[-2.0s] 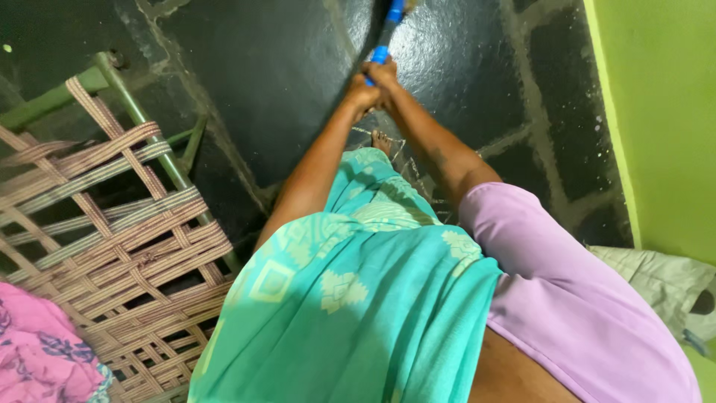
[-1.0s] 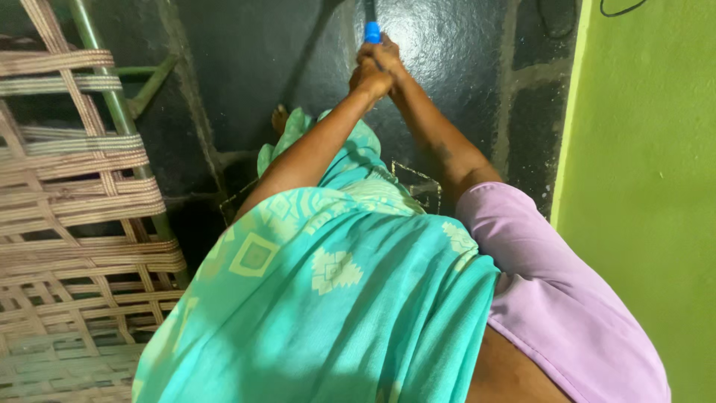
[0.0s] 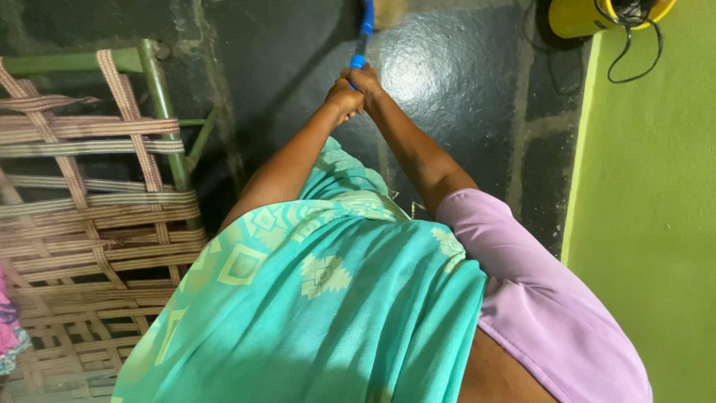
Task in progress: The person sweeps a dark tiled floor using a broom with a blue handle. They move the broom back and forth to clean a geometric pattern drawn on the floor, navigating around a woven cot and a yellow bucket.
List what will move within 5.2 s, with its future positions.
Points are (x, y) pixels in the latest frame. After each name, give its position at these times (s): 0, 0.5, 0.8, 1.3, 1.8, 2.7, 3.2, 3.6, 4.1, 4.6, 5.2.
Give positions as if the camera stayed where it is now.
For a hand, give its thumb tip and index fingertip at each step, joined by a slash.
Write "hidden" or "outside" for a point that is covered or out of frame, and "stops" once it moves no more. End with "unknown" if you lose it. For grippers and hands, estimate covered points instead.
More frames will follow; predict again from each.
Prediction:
grass broom with blue handle: (368, 22) outside (418, 26) outside outside outside outside outside outside outside outside
left hand: (360, 108)/(356, 97) (374, 86)/(373, 69) (396, 77)/(397, 68) (368, 27)/(352, 16) (409, 14)/outside outside outside outside (334, 61)/(329, 55) (257, 48)/(246, 32) (251, 59)/(241, 54)
right hand: (343, 72)/(346, 71) (366, 50)/(369, 46) (374, 53)/(380, 49) (342, 2)/outside outside outside outside outside (317, 26)/(324, 26) (234, 19)/(241, 16) (226, 50)/(231, 46)

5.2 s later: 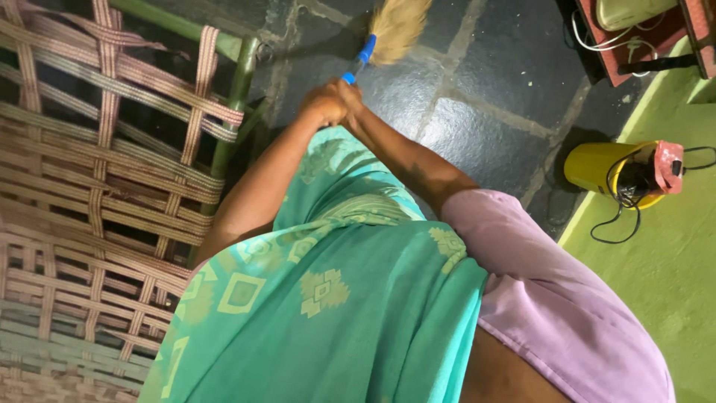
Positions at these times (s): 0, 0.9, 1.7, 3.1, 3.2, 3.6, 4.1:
grass broom with blue handle: (366, 53) (325, 63) (401, 70) outside outside (288, 24) outside
left hand: (345, 112)/(337, 101) (398, 123)/(379, 118) (475, 116)/(466, 114) (415, 70)/(395, 67) (406, 69)/(379, 65) (382, 57)/(365, 55) (364, 36)/(351, 33)
right hand: (322, 87)/(327, 84) (358, 112)/(358, 105) (439, 118)/(437, 103) (376, 60)/(378, 57) (365, 59)/(366, 56) (343, 65)/(346, 61) (325, 35)/(329, 31)

